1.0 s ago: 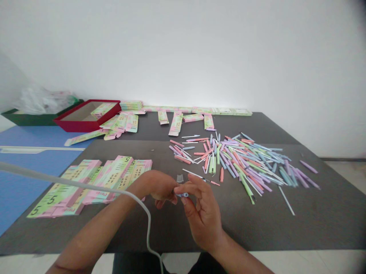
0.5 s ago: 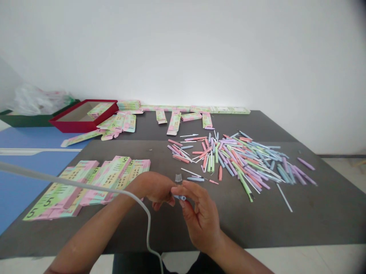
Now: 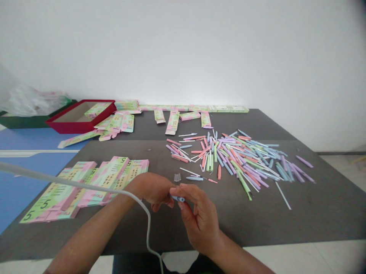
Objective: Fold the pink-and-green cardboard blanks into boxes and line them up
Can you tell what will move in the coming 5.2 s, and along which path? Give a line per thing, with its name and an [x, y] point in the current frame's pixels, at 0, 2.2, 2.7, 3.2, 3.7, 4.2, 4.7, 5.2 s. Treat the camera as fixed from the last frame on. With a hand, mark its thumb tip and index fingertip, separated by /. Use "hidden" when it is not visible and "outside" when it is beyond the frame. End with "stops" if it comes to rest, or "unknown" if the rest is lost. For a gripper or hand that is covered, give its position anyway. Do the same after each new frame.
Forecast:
light blue pen barrel: [179, 199] [162, 182] [165, 183] [164, 182] [165, 182] [166, 181] stops
light blue pen tip section: [194, 178] hidden [193, 178] [220, 151] hidden hidden hidden hidden
left hand: [167, 204]/[161, 214] [163, 195]/[175, 176] [166, 197]/[177, 173] [165, 195]/[178, 174] [166, 196]/[176, 176] stops
right hand: [184, 204]/[177, 193] [188, 183]/[185, 174] [197, 183]/[197, 181] [220, 160]/[219, 152] [207, 174]/[205, 171] [206, 169]/[202, 168] [202, 174]/[201, 173] [205, 164]/[203, 166]

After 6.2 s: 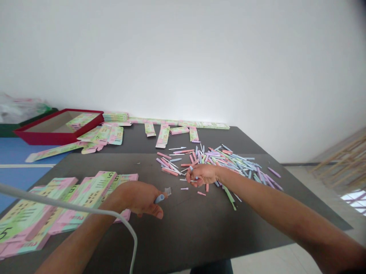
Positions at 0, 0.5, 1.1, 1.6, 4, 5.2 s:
light blue pen tip section: [193, 172] [198, 166] [195, 170] [200, 174] [188, 203] [183, 196]
white pen refill: [188, 180] [184, 176] [149, 193] hidden [164, 201] [162, 203]
left hand: [159, 217]/[165, 199] [161, 218]/[165, 202] [160, 219]/[157, 212] [161, 219]/[158, 212] [158, 221]/[170, 195] [160, 223]/[168, 204]
right hand: [193, 182]/[190, 183] [191, 178]/[188, 174] [181, 177]/[181, 177] [184, 180]/[185, 180] [178, 201]/[176, 189] [179, 199]/[174, 196]

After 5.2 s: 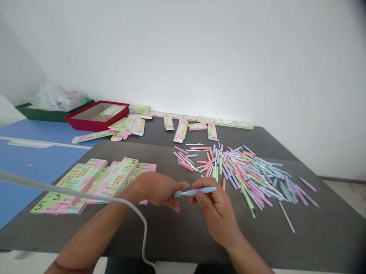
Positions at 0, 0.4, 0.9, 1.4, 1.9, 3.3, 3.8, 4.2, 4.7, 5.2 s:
light blue pen barrel: [177, 194] [179, 196] [180, 196] [179, 196] [180, 197] [183, 198] [182, 188] [174, 178] [198, 164] [207, 165]
light blue pen tip section: [202, 191] [196, 195] [197, 194] [196, 195] [198, 194] hidden [193, 192] [181, 191] [194, 187] [194, 189]
right hand: [198, 193]/[193, 190] [188, 198]/[187, 193] [181, 200]/[185, 195] [199, 199]/[199, 198] [197, 202]/[198, 196] [192, 203]/[190, 202] [196, 193]/[193, 197] [177, 200]/[175, 198] [199, 162]/[195, 168] [210, 155]/[208, 173]

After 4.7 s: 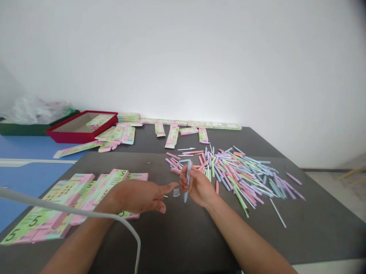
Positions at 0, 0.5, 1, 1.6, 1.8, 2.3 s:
light blue pen barrel: [189, 170] [198, 170] [200, 169] [201, 170] [201, 170] [195, 170]
left hand: [162, 209]/[175, 184] [162, 211]/[176, 190] [163, 212]/[174, 193] [163, 211]/[170, 196] [163, 212]/[170, 197] [161, 210]/[169, 200]
right hand: [189, 168]/[186, 175] [201, 159]/[199, 178] [203, 159]/[201, 178] [203, 161]/[202, 178] [203, 161]/[202, 178] [197, 162]/[192, 174]

